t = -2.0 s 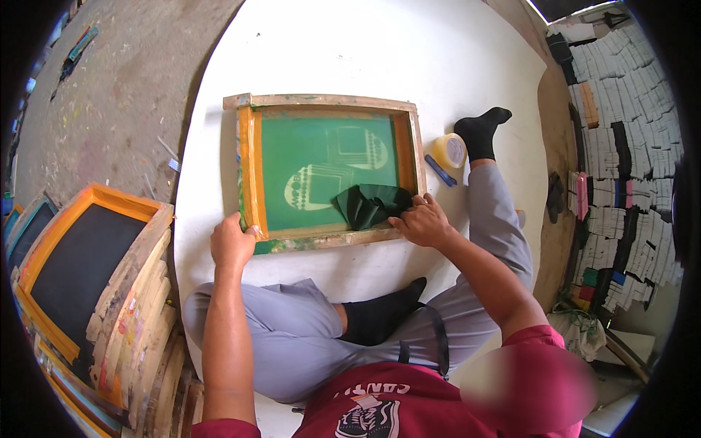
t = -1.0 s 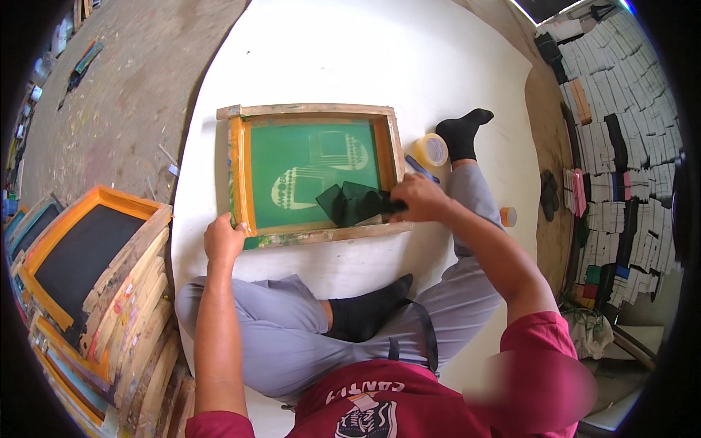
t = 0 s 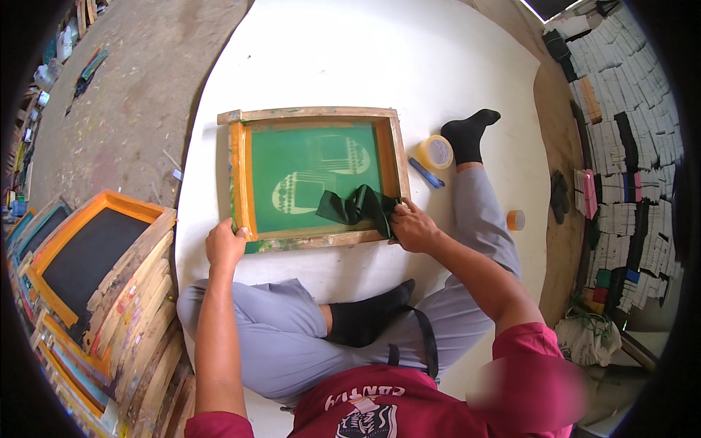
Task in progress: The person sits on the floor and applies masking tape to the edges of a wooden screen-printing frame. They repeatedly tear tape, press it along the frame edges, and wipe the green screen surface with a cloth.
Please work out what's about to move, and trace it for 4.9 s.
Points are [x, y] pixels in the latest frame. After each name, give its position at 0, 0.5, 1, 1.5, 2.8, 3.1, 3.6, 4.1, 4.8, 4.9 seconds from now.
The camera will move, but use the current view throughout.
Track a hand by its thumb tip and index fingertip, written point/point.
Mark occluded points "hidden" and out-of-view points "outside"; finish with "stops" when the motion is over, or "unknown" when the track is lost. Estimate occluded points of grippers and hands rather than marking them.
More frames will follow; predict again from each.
wooden screen-printing frame with green mesh: [314, 176] [314, 177] [316, 175] [317, 173] [318, 174] [324, 169] [295, 165] [283, 168] [298, 170] [295, 169]
dark green cloth: [357, 207] [352, 210] [265, 217] [287, 227] [283, 143] stops
left hand: [244, 230]/[235, 227] [244, 230]/[235, 228] [245, 229]/[236, 227] [245, 229]/[236, 227] [247, 228]/[234, 224] [238, 199]/[228, 187] [292, 222]/[279, 218] [292, 232]/[281, 227] [235, 191]/[230, 175] [227, 183]/[218, 167]
right hand: [389, 244]/[394, 227] [346, 256]/[364, 233] [248, 259]/[266, 241] [328, 226]/[335, 226] [399, 200]/[394, 190] [403, 204]/[401, 195] [355, 213]/[354, 208] [356, 161]/[369, 141] [347, 232]/[366, 214] [329, 236]/[354, 207]

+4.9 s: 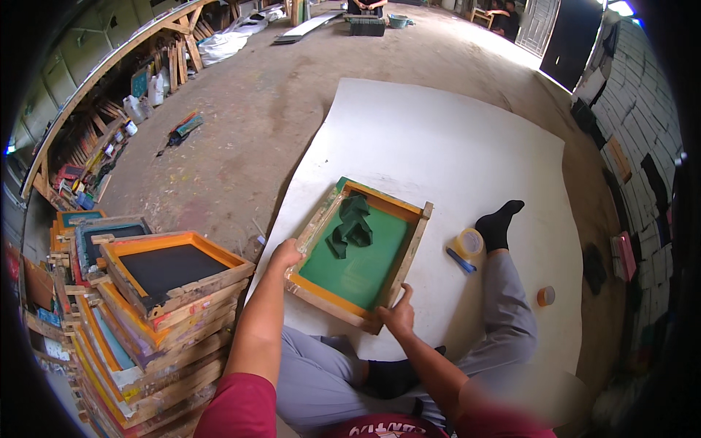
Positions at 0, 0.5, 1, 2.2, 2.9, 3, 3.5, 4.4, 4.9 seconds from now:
roll of clear yellowish tape: [468, 243] [468, 243] [468, 243] [469, 243] [433, 254] [430, 255] [423, 260] [408, 286] [403, 298]
left hand: [302, 256]/[295, 242] [314, 290]/[299, 295] [306, 277]/[296, 273] [292, 272]/[272, 261] [393, 256]/[389, 250] [401, 261]/[398, 245] [415, 277]/[408, 256] [391, 269]/[388, 268] [379, 280]/[377, 282]
right hand: [379, 308]/[402, 288] [407, 284]/[395, 270] [383, 296]/[386, 285] [457, 254]/[464, 250] [436, 276]/[442, 264] [434, 279]/[440, 266] [426, 281]/[431, 268] [411, 300]/[416, 280] [398, 309]/[406, 284]

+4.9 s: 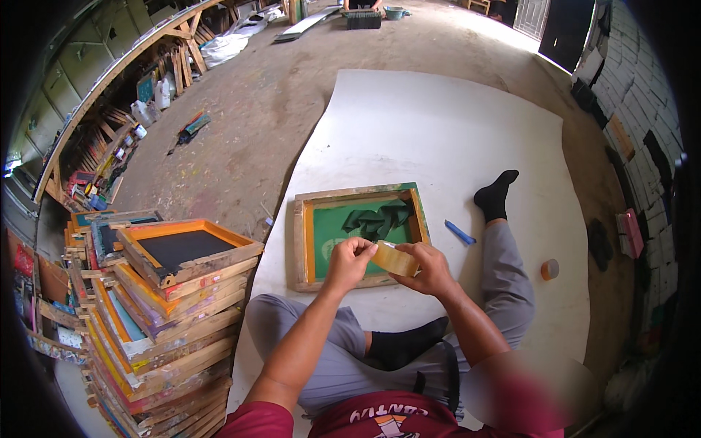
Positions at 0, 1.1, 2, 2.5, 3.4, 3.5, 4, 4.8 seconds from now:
roll of clear yellowish tape: [395, 260] [446, 273] [426, 281] [443, 263] [462, 269] stops
left hand: [375, 246]/[373, 249] [308, 263]/[307, 269] [309, 260]/[308, 264] [311, 252]/[310, 256] [312, 268]/[311, 272] stops
right hand: [394, 273]/[399, 247] [447, 281]/[451, 267] [427, 291]/[434, 275] [443, 283]/[452, 257] [463, 285]/[465, 265] [460, 283]/[464, 263] stops

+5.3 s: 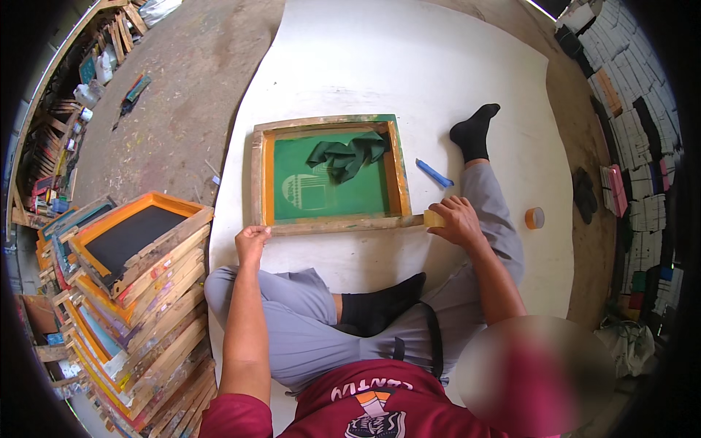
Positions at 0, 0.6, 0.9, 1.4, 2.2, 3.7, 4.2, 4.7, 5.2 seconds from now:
roll of clear yellowish tape: [435, 219] [434, 220] [433, 217] [431, 221] hidden [441, 214] [441, 214] [434, 216] [450, 211]
blue utility knife: [435, 173] [435, 173] [435, 173] [435, 173] [435, 173] [409, 220] [412, 230] [439, 206] [455, 201]
right hand: [433, 231]/[432, 209] [435, 230]/[433, 211] [434, 222]/[430, 210] [433, 220]/[431, 217] [407, 209]/[417, 189] [413, 233]/[412, 215] [412, 251]/[412, 230] [434, 218]/[445, 198] [452, 211]/[460, 203]

